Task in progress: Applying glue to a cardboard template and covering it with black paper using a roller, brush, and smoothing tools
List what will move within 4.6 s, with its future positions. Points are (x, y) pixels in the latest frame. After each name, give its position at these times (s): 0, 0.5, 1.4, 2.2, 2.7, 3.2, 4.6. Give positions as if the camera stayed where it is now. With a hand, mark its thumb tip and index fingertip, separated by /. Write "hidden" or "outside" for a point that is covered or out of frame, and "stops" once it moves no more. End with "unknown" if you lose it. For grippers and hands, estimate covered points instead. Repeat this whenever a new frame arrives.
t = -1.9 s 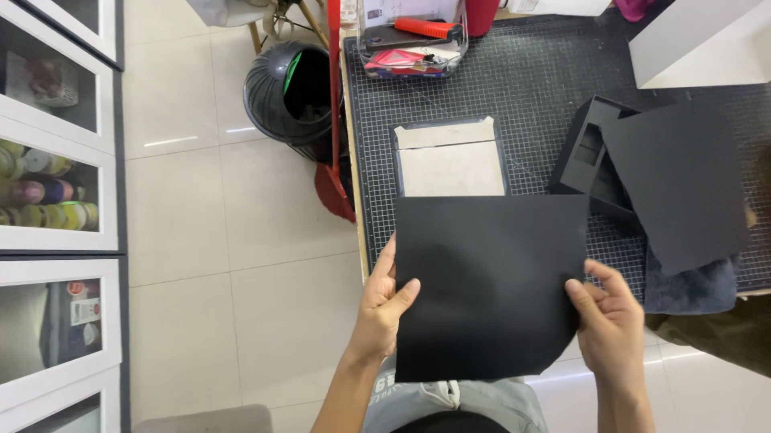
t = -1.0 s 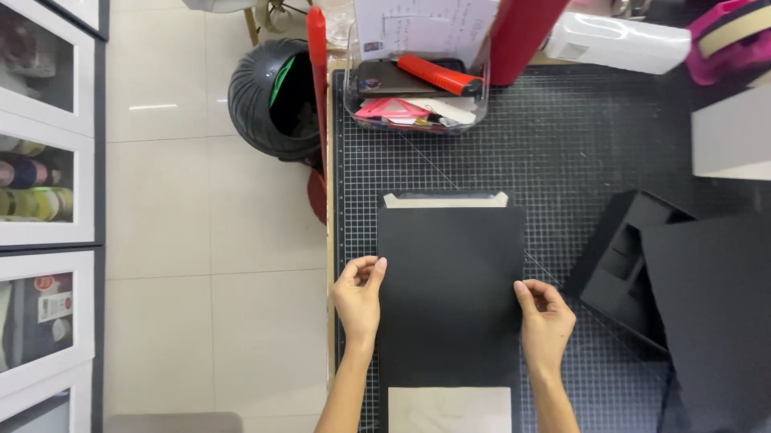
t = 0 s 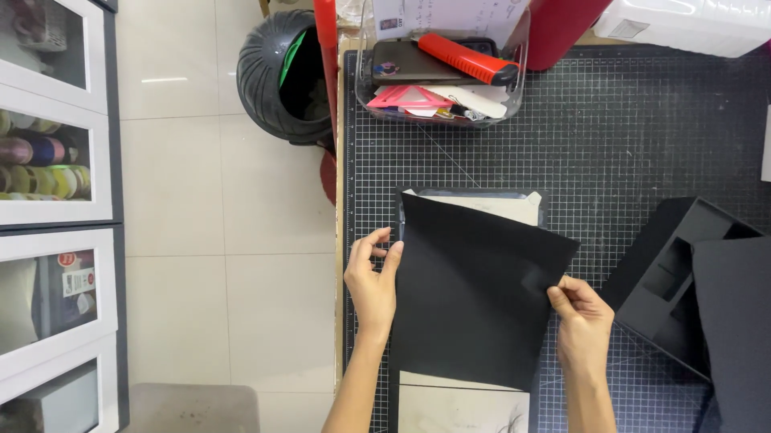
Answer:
black rectangular paper sheet: (475, 295) (469, 320) (485, 368) (483, 314) (483, 300) (483, 292) (480, 293)
left hand: (399, 245)/(391, 232) (395, 261)/(394, 245) (402, 325)/(399, 328) (409, 254)/(410, 256) (407, 236)/(409, 233) (408, 230)/(409, 209) (404, 230)/(408, 205)
right hand: (549, 288)/(553, 280) (555, 327)/(554, 328) (568, 375)/(575, 376) (559, 262)/(564, 263) (553, 243)/(558, 243) (549, 240)/(554, 240) (549, 239)/(553, 238)

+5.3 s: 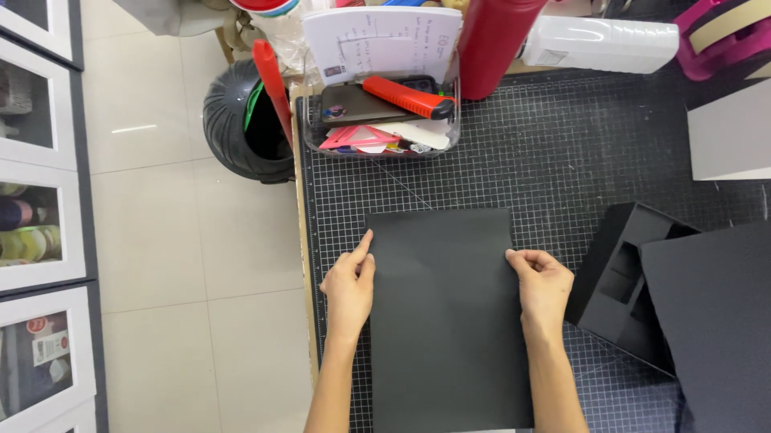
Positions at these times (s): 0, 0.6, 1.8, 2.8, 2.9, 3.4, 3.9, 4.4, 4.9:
right hand: (506, 253)/(510, 254) (506, 254)/(508, 253) (508, 255)/(510, 254) (508, 256)/(510, 255) (508, 256)/(510, 255) (509, 256)/(512, 255) (507, 243)/(516, 243) (502, 222)/(514, 219) (504, 222)/(513, 218)

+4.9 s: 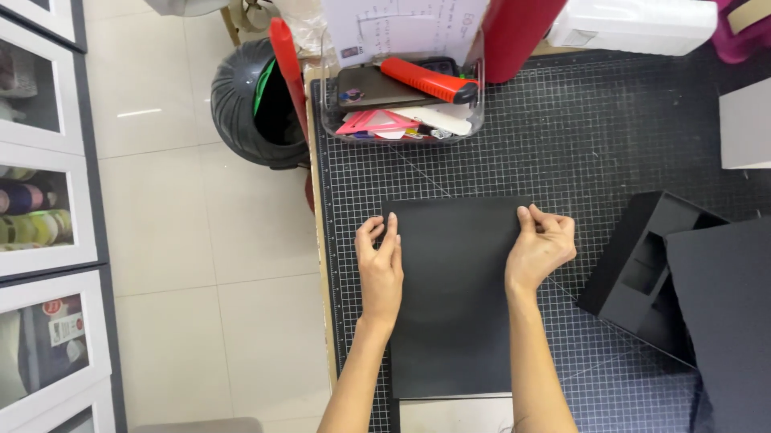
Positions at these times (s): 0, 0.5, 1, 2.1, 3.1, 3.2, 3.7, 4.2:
left hand: (396, 239)/(395, 214) (396, 239)/(395, 214) (397, 239)/(396, 214) (470, 235)/(465, 197) (456, 259)/(430, 227) (455, 229)/(425, 200) (472, 230)/(422, 194) (482, 343)/(456, 289)
right hand: (524, 209)/(534, 205) (523, 208)/(532, 206) (525, 209)/(533, 205) (471, 235)/(476, 203) (469, 255)/(466, 228) (460, 257)/(463, 226) (466, 315)/(518, 294) (472, 369)/(522, 350)

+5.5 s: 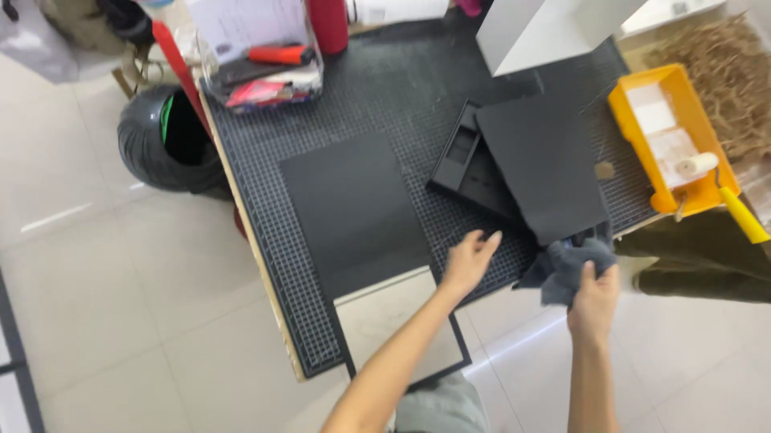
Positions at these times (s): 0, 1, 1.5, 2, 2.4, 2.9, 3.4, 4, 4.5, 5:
dark grey towel: (571, 269) (630, 231) (410, 211) (386, 193) (403, 223) (415, 197) (424, 248) (420, 240) (450, 212) (421, 180)
left hand: (494, 258)/(482, 234) (486, 278)/(469, 239) (416, 303)/(390, 278) (416, 303)/(396, 286) (396, 308)/(383, 295) (398, 287)/(366, 268) (401, 300)/(366, 275) (398, 301)/(356, 278) (402, 290)/(373, 261) (378, 313)/(349, 284)
right hand: (560, 267)/(574, 254) (699, 230)/(728, 188) (311, 209)/(291, 196) (304, 212)/(280, 203) (354, 279)/(328, 280) (362, 153)/(364, 128) (351, 273)/(331, 266) (354, 290)/(336, 274) (382, 144)/(379, 120) (422, 143)/(398, 125)

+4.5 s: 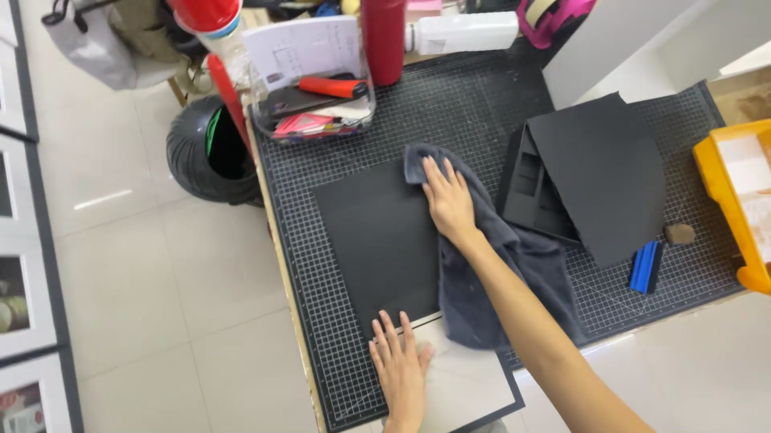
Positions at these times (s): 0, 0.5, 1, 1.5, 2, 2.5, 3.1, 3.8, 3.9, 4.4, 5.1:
dark grey towel: (492, 265) (464, 232) (480, 221) stops
blue squeegee: (646, 266) (646, 266) (636, 274) (387, 298) (315, 269) (335, 221) (407, 291) (386, 243) (390, 233) (407, 209) (434, 334)
left hand: (431, 347)/(402, 315) (402, 368)/(374, 333) (504, 290)/(491, 261) (445, 375)/(452, 344) (411, 387)/(388, 343) (409, 384)/(386, 340) (411, 383)/(387, 338) (413, 383)/(389, 338) (412, 382)/(388, 338) (408, 381)/(389, 336) (403, 385)/(415, 362)
right hand: (425, 185)/(424, 160) (471, 196)/(446, 176) (622, 261)/(654, 260) (382, 307)/(364, 285) (315, 262)/(295, 258) (331, 226)/(315, 206) (406, 294)/(391, 278) (385, 245)/(379, 224) (389, 237)/(381, 215) (407, 212)/(400, 186) (434, 346)/(418, 337)

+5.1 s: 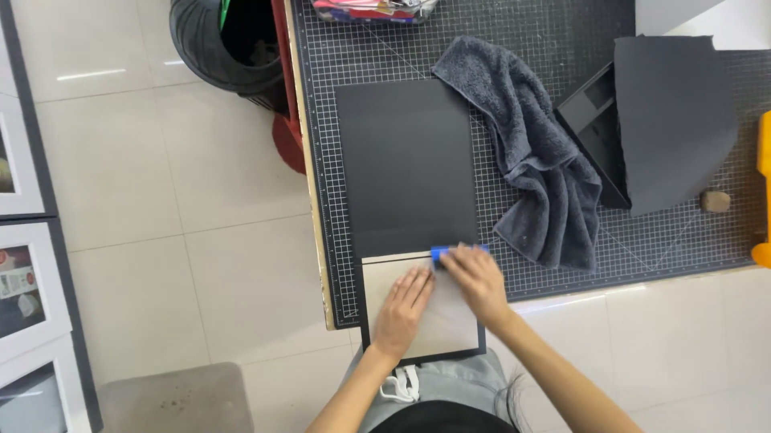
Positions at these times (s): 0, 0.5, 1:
blue squeegee: (458, 255) (397, 257) (366, 243)
left hand: (418, 297)/(434, 278) (446, 329)/(437, 298) (443, 323)/(439, 287)
right hand: (457, 266)/(444, 254) (411, 271)/(387, 260) (365, 259)/(348, 246)

